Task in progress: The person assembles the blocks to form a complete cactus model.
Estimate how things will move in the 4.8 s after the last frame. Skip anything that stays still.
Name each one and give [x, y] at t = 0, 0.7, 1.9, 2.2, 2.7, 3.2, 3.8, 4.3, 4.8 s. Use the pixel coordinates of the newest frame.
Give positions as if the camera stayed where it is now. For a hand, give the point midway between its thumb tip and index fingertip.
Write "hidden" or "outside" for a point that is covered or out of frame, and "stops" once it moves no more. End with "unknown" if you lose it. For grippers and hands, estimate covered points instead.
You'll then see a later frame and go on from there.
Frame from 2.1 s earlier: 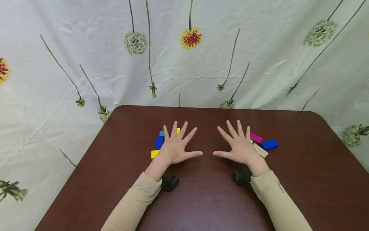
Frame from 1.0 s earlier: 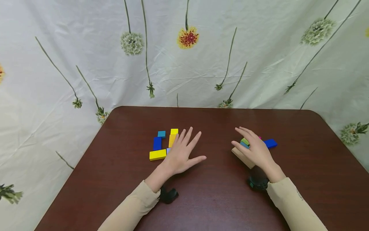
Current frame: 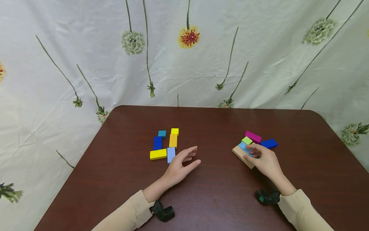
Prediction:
long natural wood block: [243, 157] [242, 159] [217, 167] [211, 170] [210, 172] stops
left hand: [191, 154] [191, 157] [198, 167] [201, 171] [201, 176] [200, 178] stops
right hand: [237, 151] [235, 154] [209, 165] [204, 170] [203, 175] [204, 180] stops

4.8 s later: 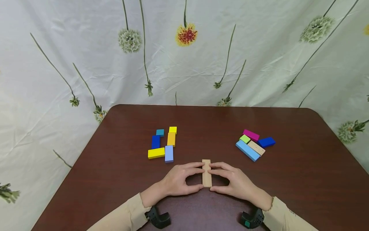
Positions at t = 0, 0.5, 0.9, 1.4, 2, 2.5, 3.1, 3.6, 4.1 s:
long light blue block: [248, 151] [248, 151] [248, 151] [248, 151] [247, 150] [247, 150] [242, 152] [237, 153] [227, 150]
right hand: [202, 180] [202, 180] [210, 168] [232, 148] [237, 146] [237, 147] [233, 148] [229, 149] [221, 146]

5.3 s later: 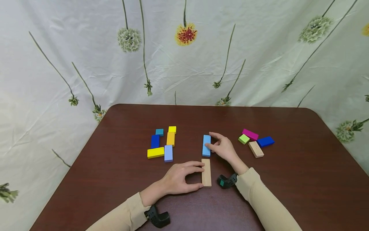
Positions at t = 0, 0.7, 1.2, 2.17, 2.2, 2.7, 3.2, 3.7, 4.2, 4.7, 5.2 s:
left hand: [196, 178] [196, 178] [197, 180] [197, 181] [197, 181] [198, 169] stops
right hand: [200, 138] [199, 142] [198, 143] [198, 144] [198, 144] [199, 145] [199, 144] [206, 143] [223, 142] [239, 143] [242, 138]

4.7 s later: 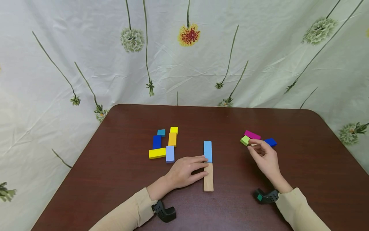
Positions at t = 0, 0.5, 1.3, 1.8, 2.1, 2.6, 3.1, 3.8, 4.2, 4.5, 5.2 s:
small lime green block: [246, 141] [246, 141] [246, 141] [246, 140] [246, 140] [238, 138] [224, 136] [212, 135] [210, 135] [209, 136] [207, 138]
right hand: [241, 144] [244, 139] [239, 138] [238, 140] [238, 140] [231, 137] [217, 135] [206, 133] [204, 133] [203, 134] [201, 136]

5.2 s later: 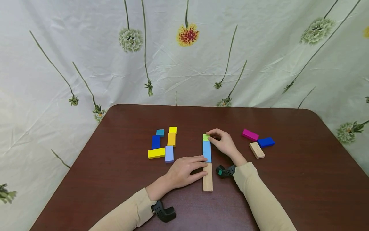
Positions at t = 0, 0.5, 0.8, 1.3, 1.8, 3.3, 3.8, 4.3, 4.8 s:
magenta block: [250, 135] [250, 135] [250, 135] [250, 135] [250, 135] [250, 135] [251, 134] [246, 134] [229, 142]
right hand: [200, 136] [200, 136] [200, 136] [201, 136] [204, 134] [239, 129] [239, 132] [234, 131] [217, 141]

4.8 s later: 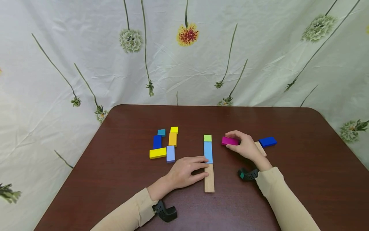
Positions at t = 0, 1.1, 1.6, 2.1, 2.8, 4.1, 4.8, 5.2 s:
magenta block: [230, 141] [220, 148] stops
right hand: [218, 140] [209, 148] [209, 147] [216, 141] [238, 131] [260, 132] [259, 136] [259, 138]

